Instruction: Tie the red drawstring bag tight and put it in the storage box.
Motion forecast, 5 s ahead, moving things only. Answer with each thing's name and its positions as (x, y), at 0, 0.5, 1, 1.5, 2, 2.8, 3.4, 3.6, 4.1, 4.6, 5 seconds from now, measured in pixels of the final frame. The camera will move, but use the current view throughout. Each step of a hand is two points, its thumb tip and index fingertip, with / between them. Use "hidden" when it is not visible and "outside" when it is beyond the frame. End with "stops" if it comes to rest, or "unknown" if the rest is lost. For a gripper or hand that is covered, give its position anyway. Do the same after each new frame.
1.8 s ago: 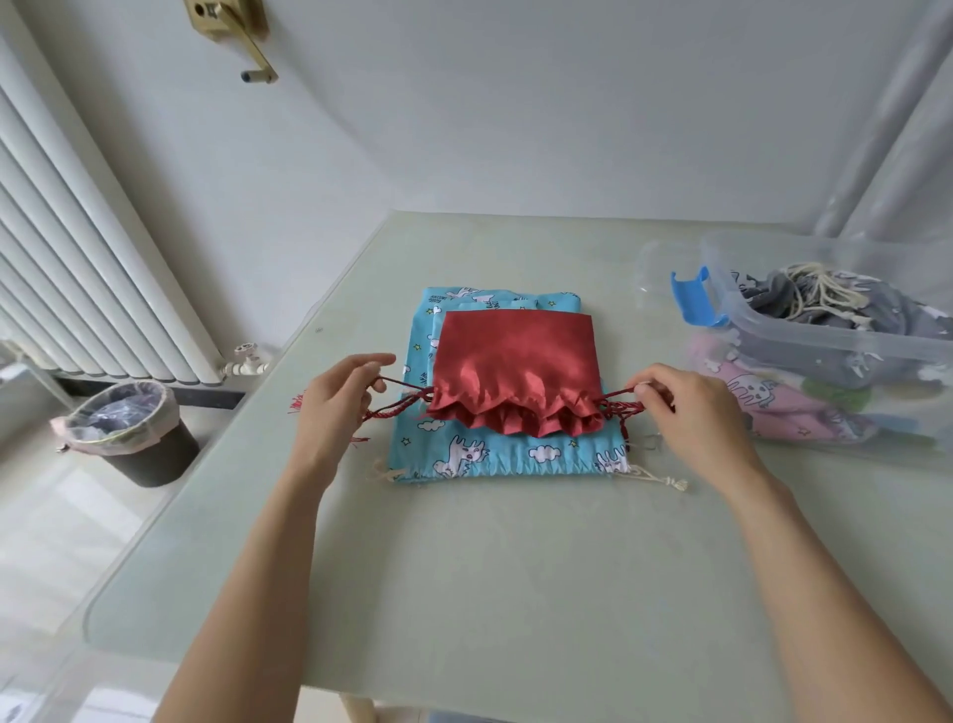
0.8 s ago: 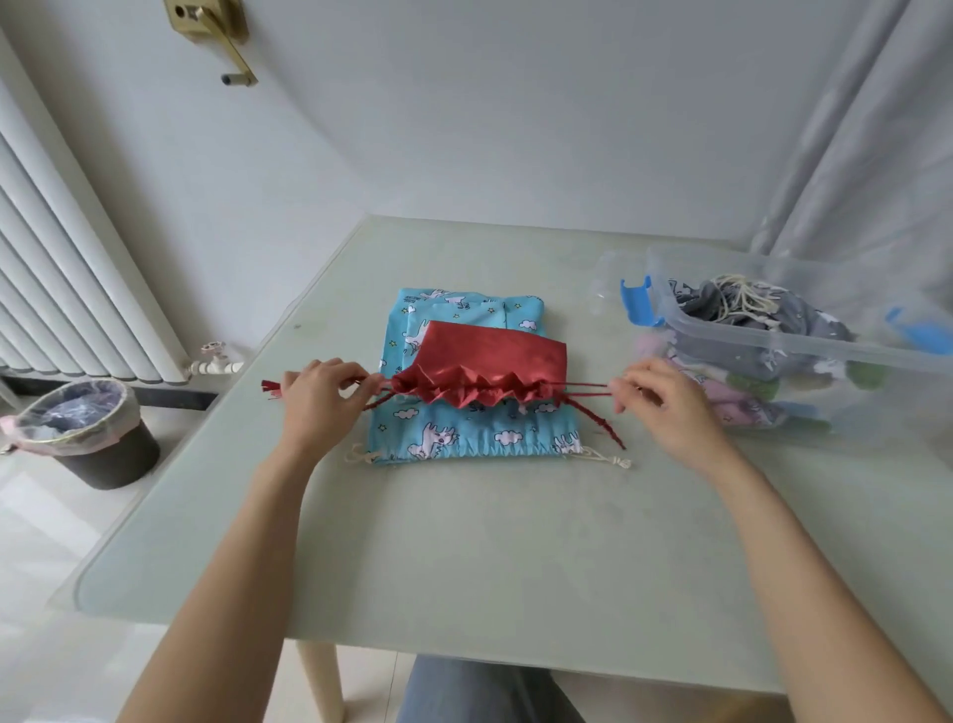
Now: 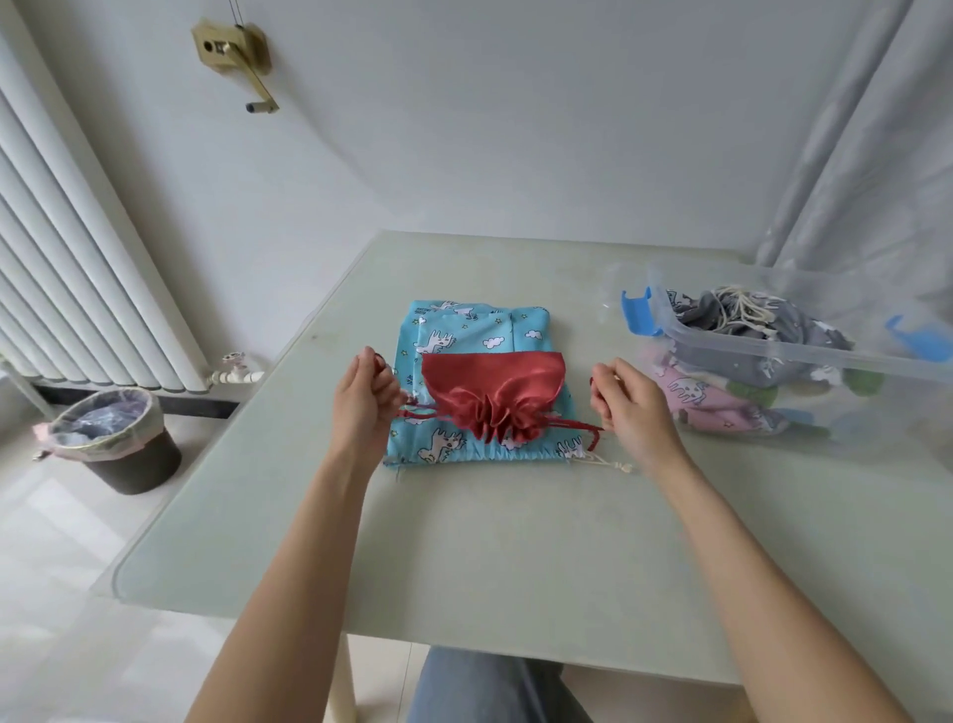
left hand: (371, 349)/(378, 372) (458, 387)/(445, 396) (457, 394)/(457, 400) (437, 349)/(427, 365) (468, 334)/(462, 352) (433, 303)/(441, 293) (421, 387)/(393, 359) (424, 397)/(396, 392) (399, 355)/(392, 361) (498, 313)/(503, 305) (501, 342)/(500, 331)
right hand: (593, 367)/(600, 397) (566, 396)/(584, 411) (581, 392)/(589, 409) (533, 332)/(554, 347) (528, 360)/(501, 347) (473, 347)/(476, 351) (510, 370)/(498, 362) (513, 391)/(502, 375) (517, 353)/(500, 347) (479, 346)/(472, 348) (513, 333)/(504, 335)

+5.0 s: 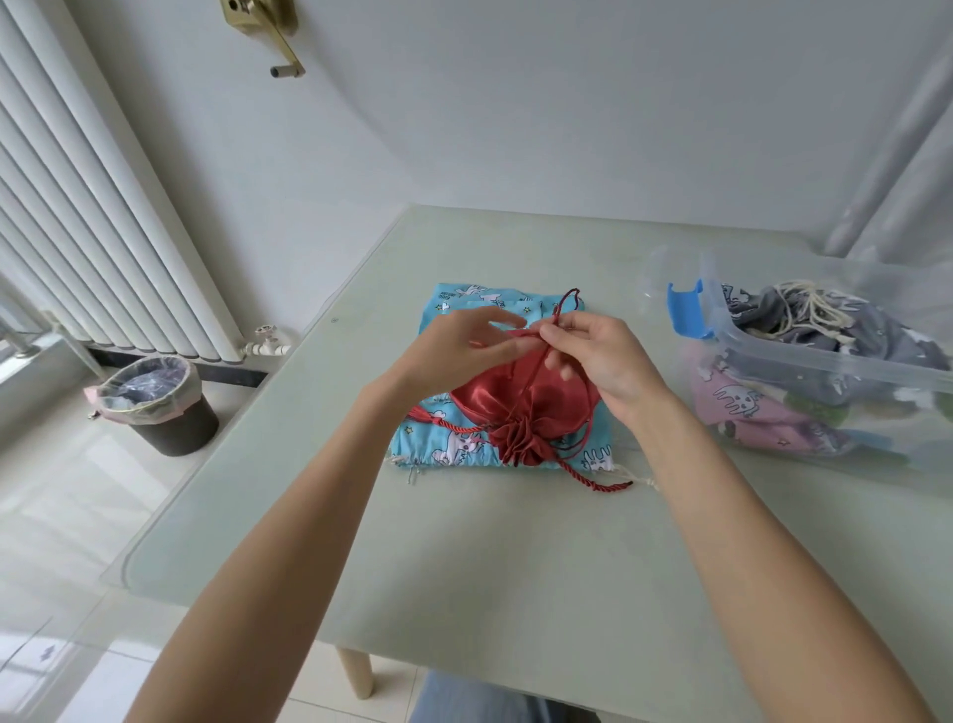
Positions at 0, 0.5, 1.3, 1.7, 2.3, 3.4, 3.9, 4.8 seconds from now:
red satin drawstring bag: (524, 394) (545, 399) (531, 392) (517, 381) (518, 390) (506, 401) (490, 405) (496, 401)
left hand: (527, 341)/(526, 327) (533, 345)/(536, 385) (520, 344)/(523, 330) (455, 320)/(456, 307) (473, 415)/(473, 412) (465, 450)/(463, 448) (464, 441)/(460, 441) (456, 437)/(473, 430)
right hand: (541, 330)/(530, 332) (551, 332)/(541, 324) (544, 349)/(549, 336) (572, 357)/(569, 348) (604, 367)/(601, 375) (574, 454)/(565, 442) (535, 397)/(529, 413) (507, 435)/(508, 441)

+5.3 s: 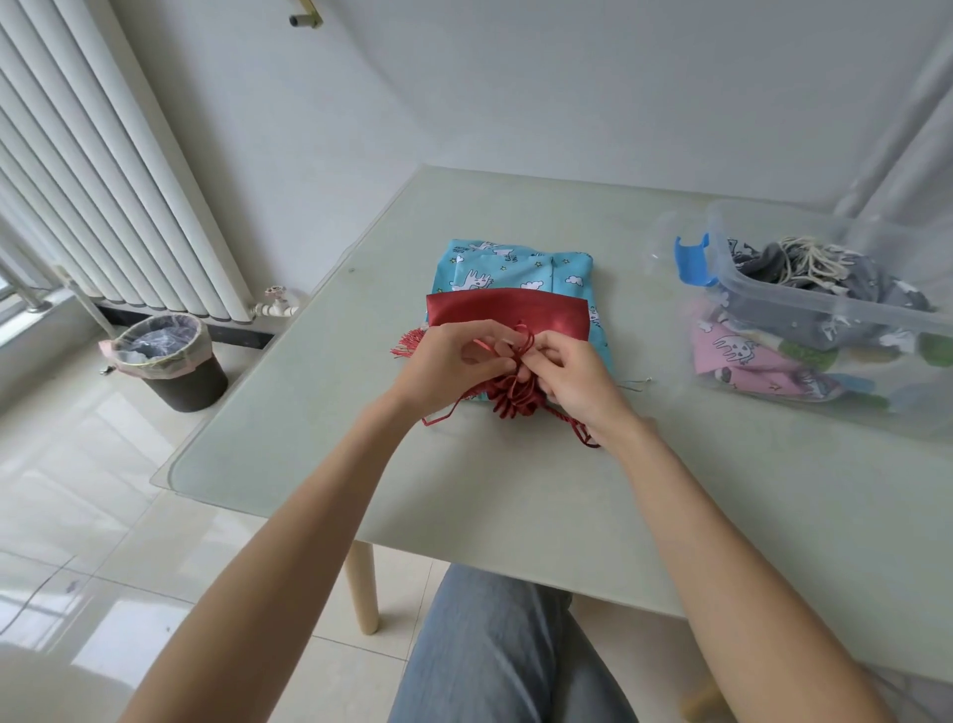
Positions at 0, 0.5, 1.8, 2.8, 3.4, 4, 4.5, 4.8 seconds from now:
red satin drawstring bag: (509, 322) (517, 326) (511, 323) (511, 324) (517, 335) (522, 342) (521, 351) (519, 352)
left hand: (512, 365)/(524, 344) (519, 363)/(509, 327) (517, 363)/(521, 353) (518, 363)/(519, 363) (494, 353)/(503, 350) (464, 346)/(463, 357) (491, 357)/(490, 360) (481, 363)/(480, 378)
right hand: (522, 349)/(511, 355) (521, 339)/(509, 352) (530, 350)/(518, 355) (536, 349)/(537, 349) (553, 349)/(551, 338) (600, 340)/(602, 347) (582, 361)/(587, 360) (608, 371)/(609, 372)

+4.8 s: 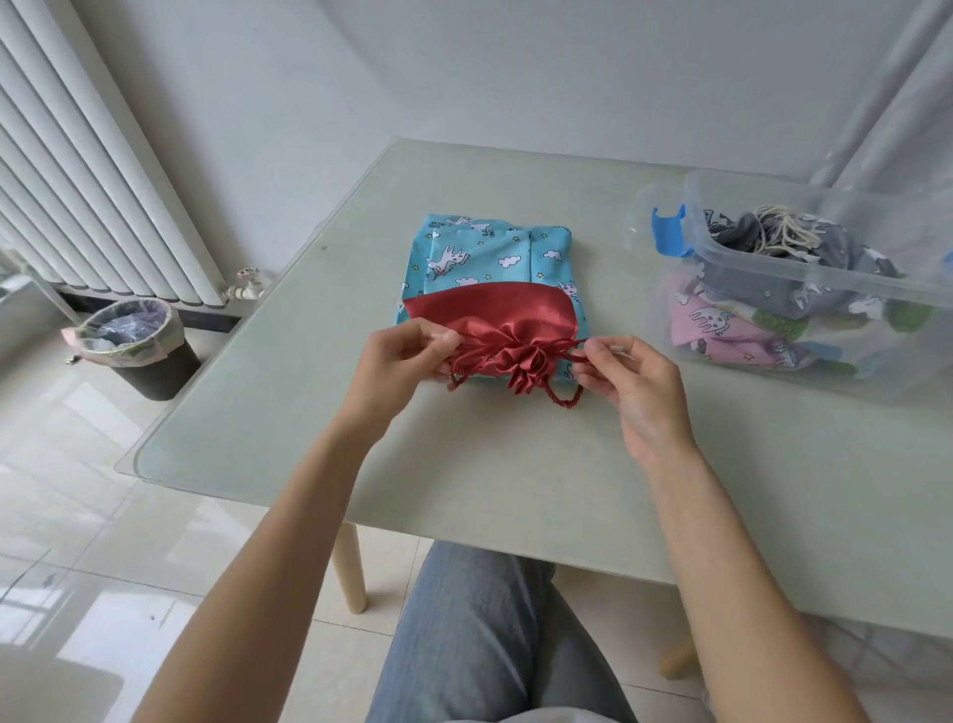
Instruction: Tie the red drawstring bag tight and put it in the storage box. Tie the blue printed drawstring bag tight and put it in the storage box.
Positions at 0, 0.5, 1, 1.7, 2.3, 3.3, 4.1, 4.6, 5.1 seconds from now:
red satin drawstring bag: (496, 326) (488, 343) (484, 351) (600, 195) (803, 169) (779, 242) (798, 234) stops
small blue printed drawstring bag: (476, 261) (476, 261) (476, 261) (476, 261) (476, 261) (476, 261) (476, 261) (476, 267) (474, 230)
left hand: (457, 338)/(456, 354) (441, 366)/(443, 375) (461, 301)/(460, 272) (566, 159)/(586, 127) (796, 164)/(801, 149) (819, 180)/(818, 165) (450, 321)/(459, 299) (415, 306)/(417, 303) (405, 217)/(423, 231)
right hand: (585, 344)/(586, 345) (592, 366)/(592, 367) (501, 430)/(497, 357) (682, 217)/(680, 195) (901, 110)/(908, 116) (881, 191)/(859, 149) (537, 332)/(541, 315) (554, 312)/(551, 315) (537, 237)/(533, 261)

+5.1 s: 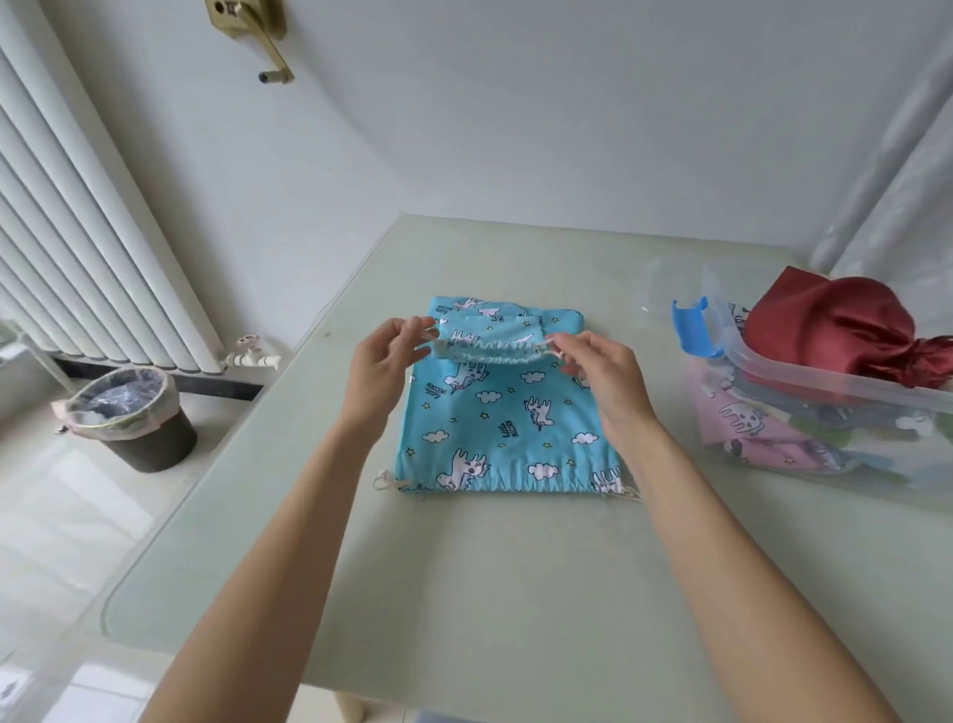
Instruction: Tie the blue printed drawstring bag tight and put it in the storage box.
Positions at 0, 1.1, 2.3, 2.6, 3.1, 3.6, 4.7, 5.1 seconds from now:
small blue printed drawstring bag: (488, 331) (490, 356) (491, 358) (507, 355) (505, 371) (497, 360) (526, 370) (535, 370)
left hand: (415, 318)/(433, 331) (418, 334)/(438, 356) (488, 328)/(486, 311) (508, 370)/(511, 325) (506, 353)/(511, 337) (441, 325)/(446, 339) (481, 376)/(499, 364) (514, 410)/(509, 407)
right hand: (554, 337)/(550, 359) (555, 348)/(538, 341) (506, 330)/(510, 332) (517, 328)/(514, 320) (506, 343)/(509, 327) (562, 337)/(560, 342) (559, 419)/(561, 407) (574, 390)/(573, 397)

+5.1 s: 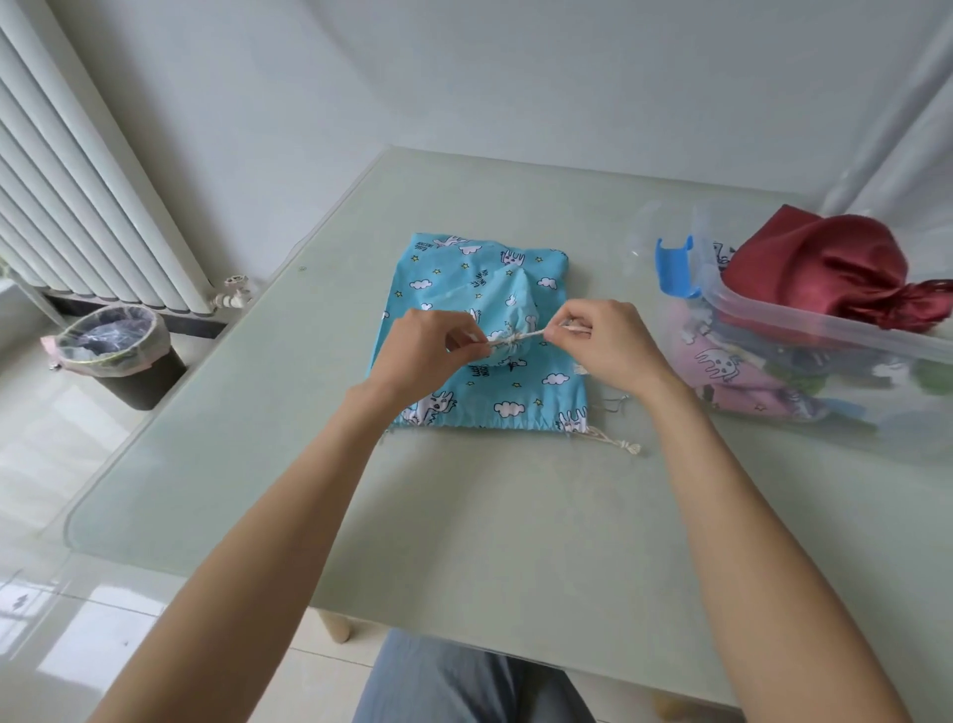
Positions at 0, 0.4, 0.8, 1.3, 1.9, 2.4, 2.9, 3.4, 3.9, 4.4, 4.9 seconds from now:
small blue printed drawstring bag: (506, 307) (505, 314) (494, 338) (497, 357) (506, 340) (502, 343) (500, 343) (505, 342) (494, 347) (502, 332) (501, 333)
left hand: (484, 348)/(480, 346) (481, 358)/(470, 363) (476, 361)/(456, 376) (489, 361)/(504, 342) (506, 351)/(512, 323) (496, 327)/(493, 318) (502, 348)/(486, 316) (499, 344)/(498, 330) (494, 338)/(489, 335) (493, 326)/(506, 328) (471, 318)/(470, 323)
right hand: (546, 329)/(546, 337) (552, 336)/(558, 346) (497, 309)/(491, 321) (500, 339)/(502, 327) (492, 330)/(494, 348) (501, 318)/(496, 337) (498, 319)/(493, 329) (504, 346)/(507, 333) (506, 325)/(508, 327) (514, 307)/(511, 313) (527, 320)/(533, 314)

